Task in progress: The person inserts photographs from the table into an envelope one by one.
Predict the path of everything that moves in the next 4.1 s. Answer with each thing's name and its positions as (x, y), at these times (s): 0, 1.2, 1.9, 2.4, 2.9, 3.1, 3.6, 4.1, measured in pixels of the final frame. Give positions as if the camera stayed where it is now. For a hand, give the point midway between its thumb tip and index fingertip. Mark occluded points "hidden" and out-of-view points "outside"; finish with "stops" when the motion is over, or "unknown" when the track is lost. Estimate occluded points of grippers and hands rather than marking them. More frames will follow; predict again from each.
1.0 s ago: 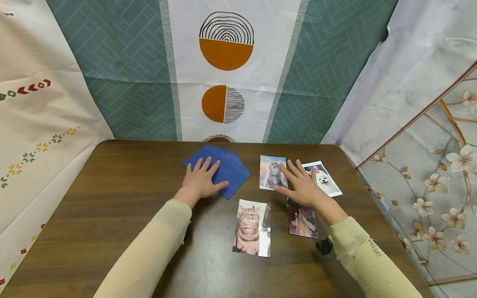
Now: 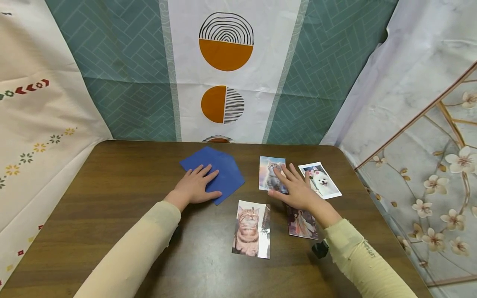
blue envelope: (213, 174) (198, 183) (196, 181) stops
left hand: (217, 182) (201, 186) (202, 191) (197, 187) (194, 183) stops

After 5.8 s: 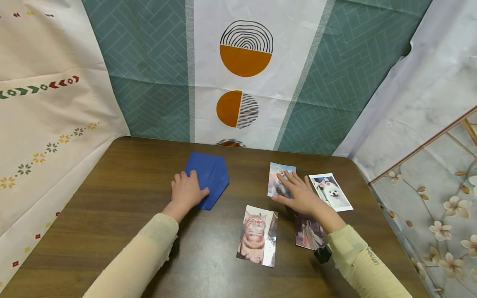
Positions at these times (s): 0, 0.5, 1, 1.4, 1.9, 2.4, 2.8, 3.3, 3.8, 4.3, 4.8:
left hand: (198, 183) (196, 181) (196, 179) (196, 179) (197, 178) (197, 176) (197, 175) (200, 173) (200, 175) (204, 173) (207, 173)

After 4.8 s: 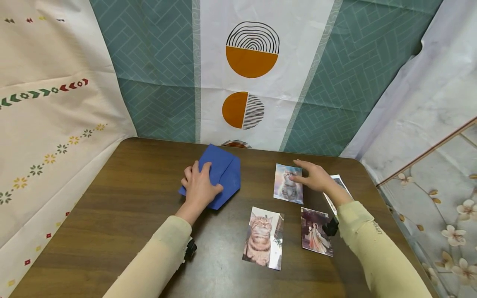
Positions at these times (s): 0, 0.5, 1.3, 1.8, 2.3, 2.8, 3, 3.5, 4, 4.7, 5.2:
gray kitten photo: (288, 183) (288, 183) (288, 183) (288, 183) (288, 183) (286, 185) (285, 185) (283, 182) (275, 175) (256, 178) (247, 183)
right hand: (290, 169) (295, 167) (298, 165) (297, 166) (296, 169) (294, 172) (293, 172) (293, 165) (288, 158) (269, 161) (259, 164)

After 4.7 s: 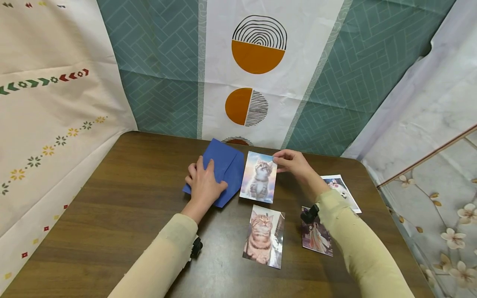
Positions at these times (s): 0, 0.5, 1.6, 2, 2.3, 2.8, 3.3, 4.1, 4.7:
gray kitten photo: (259, 176) (250, 181) (245, 182) (241, 179) (239, 178) stops
right hand: (271, 159) (261, 162) (255, 164) (252, 162) (250, 160) stops

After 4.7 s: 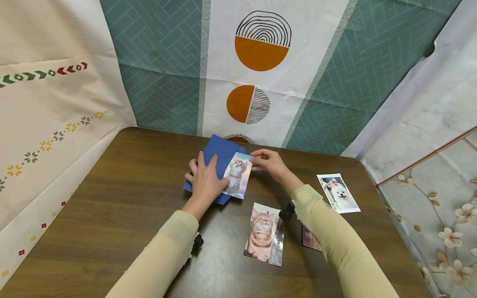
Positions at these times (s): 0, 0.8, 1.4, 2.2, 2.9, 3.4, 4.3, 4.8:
gray kitten photo: (237, 175) (237, 172) (236, 171) (234, 167) stops
right hand: (249, 158) (247, 156) (244, 153) (240, 149) (241, 150) (240, 150) (243, 151) (256, 157)

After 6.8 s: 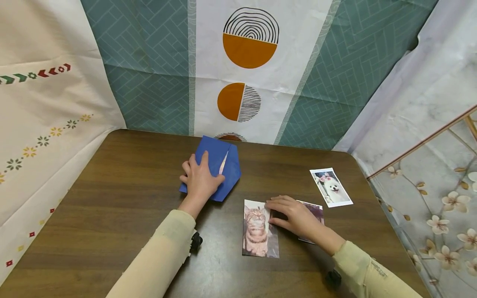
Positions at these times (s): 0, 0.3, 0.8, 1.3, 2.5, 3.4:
orange cat photo: (260, 228) (258, 221) (256, 216) (256, 215) (256, 219) (249, 194)
right hand: (265, 215) (262, 209) (261, 203) (266, 195) (262, 202) (262, 179)

